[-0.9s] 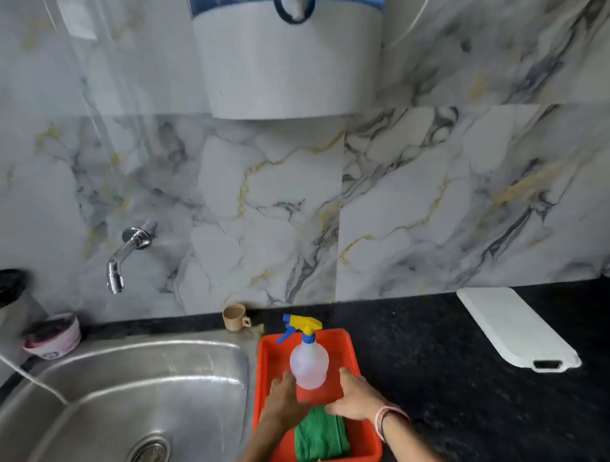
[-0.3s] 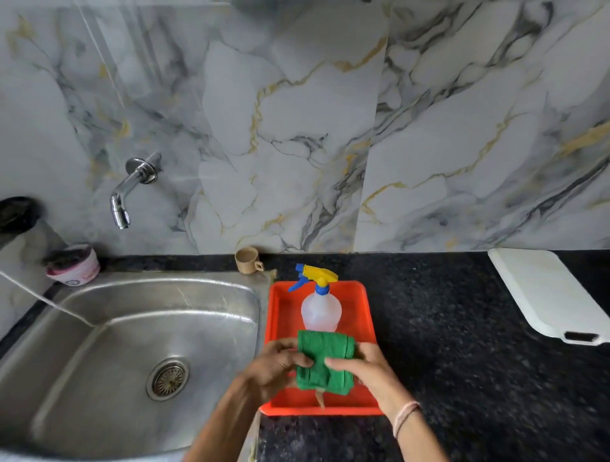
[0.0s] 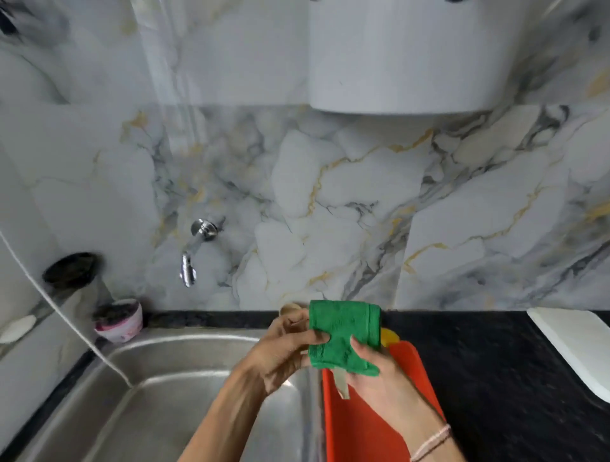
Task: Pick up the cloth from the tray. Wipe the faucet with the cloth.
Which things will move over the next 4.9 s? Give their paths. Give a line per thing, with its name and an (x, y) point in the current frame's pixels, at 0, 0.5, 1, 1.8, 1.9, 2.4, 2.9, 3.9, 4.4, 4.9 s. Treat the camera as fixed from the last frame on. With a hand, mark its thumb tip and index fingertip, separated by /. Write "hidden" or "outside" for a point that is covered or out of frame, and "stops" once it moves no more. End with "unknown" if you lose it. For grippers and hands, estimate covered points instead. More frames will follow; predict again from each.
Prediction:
folded green cloth: (345, 336) (242, 251) (187, 239) (189, 255) (191, 251) (209, 217) (181, 240) (192, 292) (202, 259) (195, 281)
left hand: (329, 344)/(333, 322) (206, 245)/(199, 231) (171, 210)/(161, 187) (173, 211)/(162, 187) stops
right hand: (341, 345)/(330, 330) (238, 257)/(245, 243) (201, 232)/(181, 226) (185, 264)/(180, 260) (185, 260)/(180, 259) (218, 232)/(204, 204) (162, 233)/(188, 223) (189, 307)/(174, 276) (220, 226)/(182, 246) (205, 247)/(182, 274)

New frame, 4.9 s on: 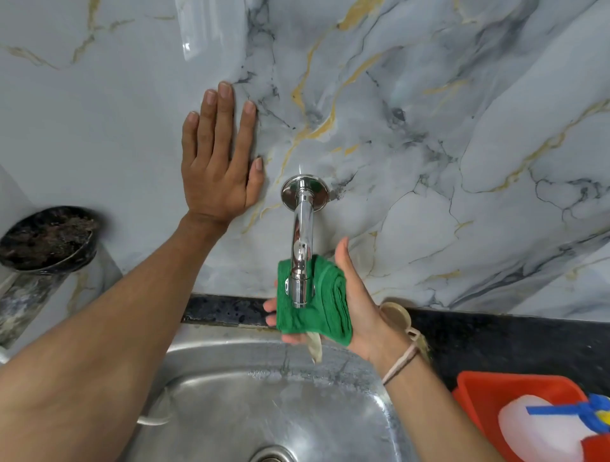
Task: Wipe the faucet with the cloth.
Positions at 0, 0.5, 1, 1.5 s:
folded green cloth: (315, 298) (280, 219) (291, 285) (308, 364)
left hand: (253, 154)/(241, 99) (255, 153)/(243, 98) (252, 152)/(241, 96) (253, 172)/(234, 131)
right hand: (341, 239)/(273, 274) (250, 209)/(281, 184) (276, 290)/(278, 247) (285, 394)/(301, 317)

